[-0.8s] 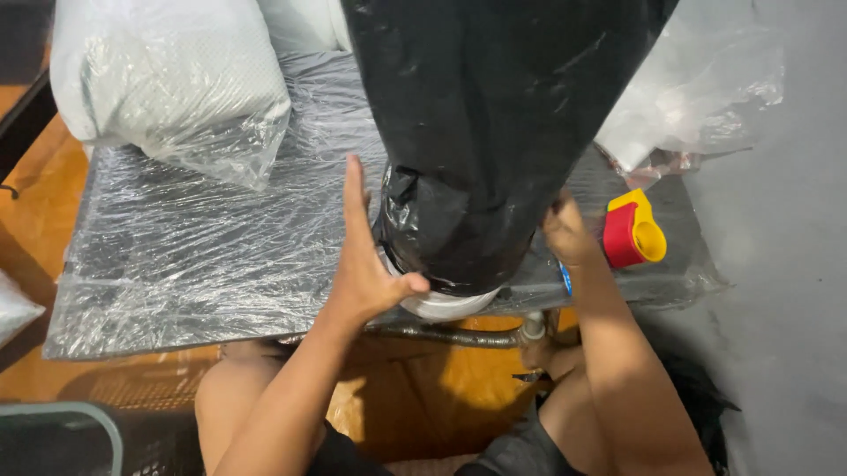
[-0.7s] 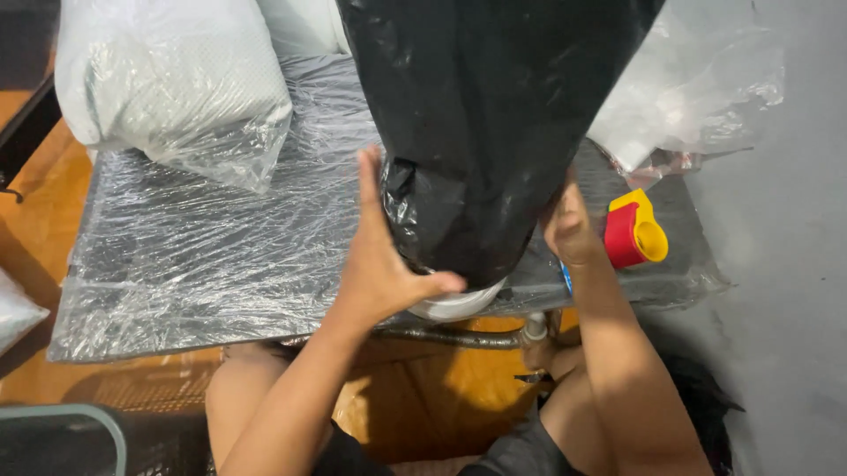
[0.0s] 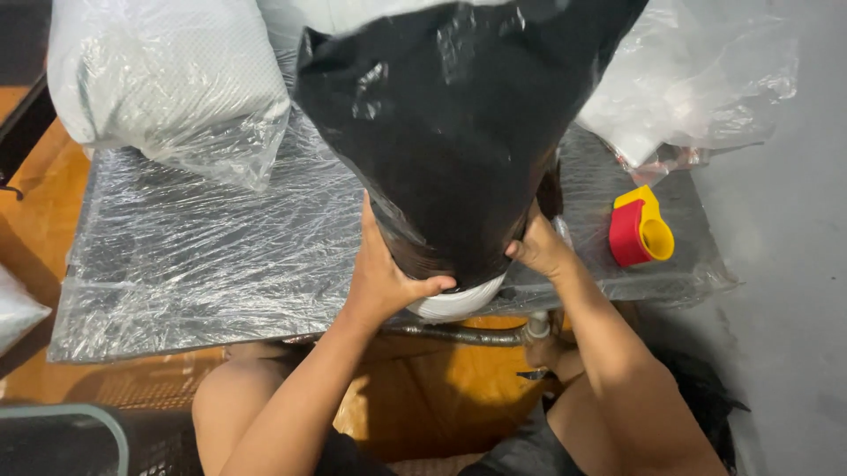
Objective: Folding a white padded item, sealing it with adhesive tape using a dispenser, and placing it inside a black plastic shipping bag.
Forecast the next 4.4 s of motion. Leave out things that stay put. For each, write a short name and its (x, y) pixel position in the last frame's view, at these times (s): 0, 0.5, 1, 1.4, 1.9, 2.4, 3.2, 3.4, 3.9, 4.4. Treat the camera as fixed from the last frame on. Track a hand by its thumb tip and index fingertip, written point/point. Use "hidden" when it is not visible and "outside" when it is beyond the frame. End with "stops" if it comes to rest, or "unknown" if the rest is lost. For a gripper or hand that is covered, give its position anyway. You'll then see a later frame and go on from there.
black plastic shipping bag: (457, 132) (453, 152) (462, 154) (453, 163) (443, 168) (435, 166) (400, 164) (401, 166) (409, 151) (410, 157)
folded white padded item: (458, 303) (456, 304) (458, 308) (455, 308) (454, 304) (454, 304) (438, 269) (430, 274) (440, 256) (449, 264)
left hand: (455, 293)/(363, 190) (444, 296)/(363, 200) (452, 302)/(356, 171) (448, 287)/(369, 186) (441, 278)/(372, 195) (431, 282)/(359, 200) (372, 230)/(333, 222) (392, 241)/(343, 227) (397, 229)/(387, 207) (407, 229)/(406, 233)
right hand: (504, 253)/(513, 172) (482, 263)/(502, 199) (501, 226)/(507, 168) (493, 231)/(496, 172) (495, 214)/(498, 157) (503, 196)/(501, 176) (519, 196)/(480, 226) (498, 221)/(483, 230) (494, 215)/(489, 201) (492, 212)/(489, 201)

